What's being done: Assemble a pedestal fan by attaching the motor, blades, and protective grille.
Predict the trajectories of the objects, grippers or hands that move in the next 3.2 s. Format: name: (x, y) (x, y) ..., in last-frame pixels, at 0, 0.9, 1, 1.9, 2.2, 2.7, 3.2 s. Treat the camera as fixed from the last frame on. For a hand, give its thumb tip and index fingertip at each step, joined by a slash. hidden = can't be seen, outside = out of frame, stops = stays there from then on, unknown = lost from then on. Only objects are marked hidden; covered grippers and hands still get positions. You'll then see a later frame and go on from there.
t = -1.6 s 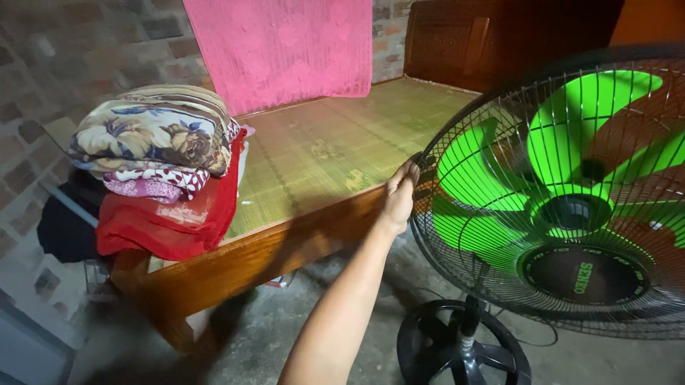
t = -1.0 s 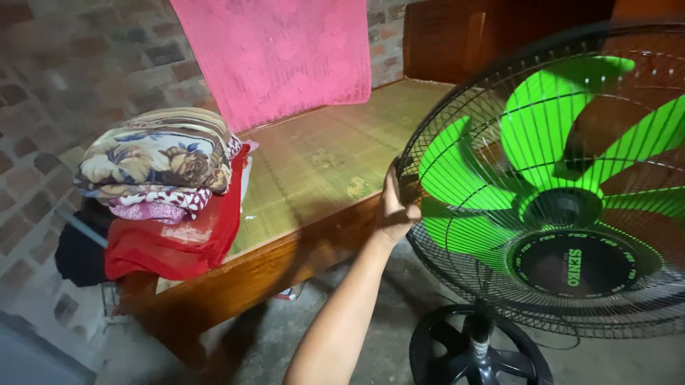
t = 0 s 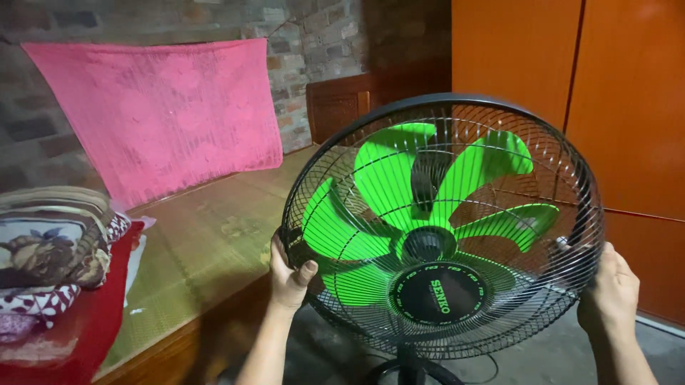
black wire front fan grille: (439, 246) (459, 253) (452, 249) (466, 254) stops
pedestal fan with green blades: (427, 246) (442, 256) (436, 249) (443, 260) (445, 260) (447, 261) (453, 260)
left hand: (313, 266)/(294, 225) (322, 210)/(301, 163) (369, 178)/(353, 127) (476, 97)/(450, 89) (467, 91)/(444, 99) (467, 90)/(439, 100) (511, 133)/(502, 99)
right hand: (612, 249)/(587, 249) (639, 247)/(600, 246) (642, 247)/(601, 248) (646, 252)/(615, 255) (639, 253)/(614, 253) (640, 251)/(607, 258) (638, 254)/(614, 255)

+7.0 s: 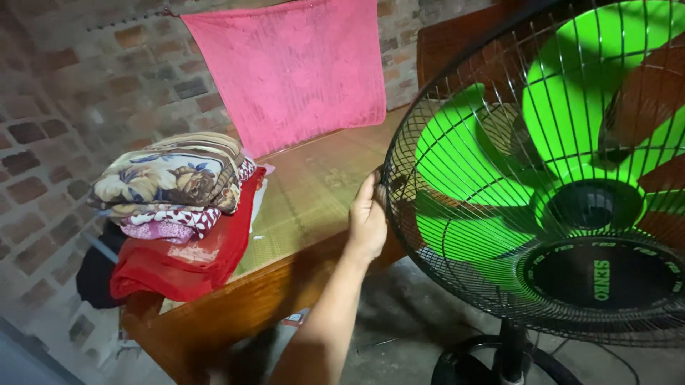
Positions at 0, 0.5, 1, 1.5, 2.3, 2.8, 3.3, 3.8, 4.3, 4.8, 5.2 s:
black wire front fan grille: (589, 209) (586, 204) (589, 203) (585, 208) (549, 199) (554, 197) (549, 194) (551, 196) (555, 198) (558, 201) (555, 195)
pedestal fan with green blades: (586, 209) (584, 204) (584, 198) (580, 202) (557, 199) (558, 198) (556, 195) (560, 195) (564, 194) (562, 199) (564, 201)
left hand: (384, 192)/(387, 170) (435, 250)/(377, 173) (440, 231)/(377, 160) (433, 236)/(372, 165) (429, 238)/(371, 166) (429, 242)/(368, 169) (424, 237)/(366, 167) (426, 240)/(365, 172) stops

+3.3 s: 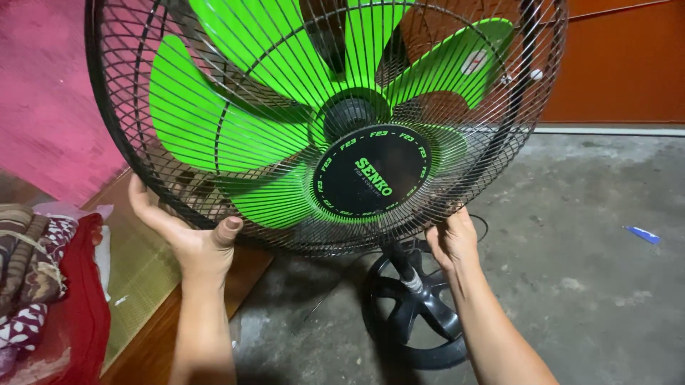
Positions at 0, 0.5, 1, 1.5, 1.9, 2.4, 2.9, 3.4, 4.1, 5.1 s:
black wire front fan grille: (348, 120) (351, 120) (354, 121) (356, 124) (346, 121) (341, 121) (354, 130) (392, 125) (342, 111) (341, 135)
pedestal fan with green blades: (353, 118) (357, 116) (359, 115) (358, 120) (355, 123) (351, 126) (377, 132) (393, 143) (356, 137) (354, 151)
left hand: (239, 226)/(142, 180) (243, 228)/(145, 185) (242, 231)/(144, 186) (240, 231)/(145, 184) (235, 232)/(138, 185) (232, 236)/(159, 205) (292, 258)/(294, 258) (315, 243)/(307, 242) (306, 265)/(306, 242) (303, 278)/(303, 244)
right hand: (447, 199)/(442, 186) (442, 194)/(439, 183) (439, 190)/(424, 182) (458, 182)/(445, 176) (506, 162)/(464, 150) (509, 168)/(452, 152) (471, 150)/(447, 147) (464, 166)/(440, 159) (552, 132)/(522, 116) (552, 28)/(545, 20)

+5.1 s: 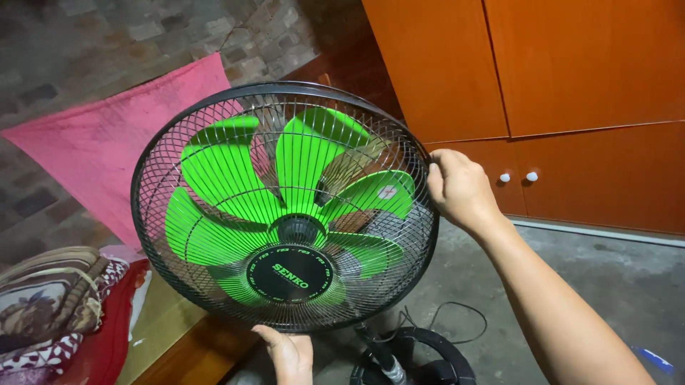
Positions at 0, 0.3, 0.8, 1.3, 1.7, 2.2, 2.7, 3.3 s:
left hand: (252, 327)/(269, 298) (253, 326)/(271, 303) (251, 327)/(271, 318) (250, 327)/(269, 316) (247, 327)/(270, 312) (249, 330)/(272, 302) (250, 332)/(272, 303) (253, 333)/(276, 306)
right hand: (432, 166)/(432, 158) (438, 167)/(438, 162) (444, 169)/(441, 167) (446, 204)/(450, 196) (448, 200)/(446, 191) (444, 238)/(446, 217) (435, 267)/(430, 258) (406, 300)/(404, 288)

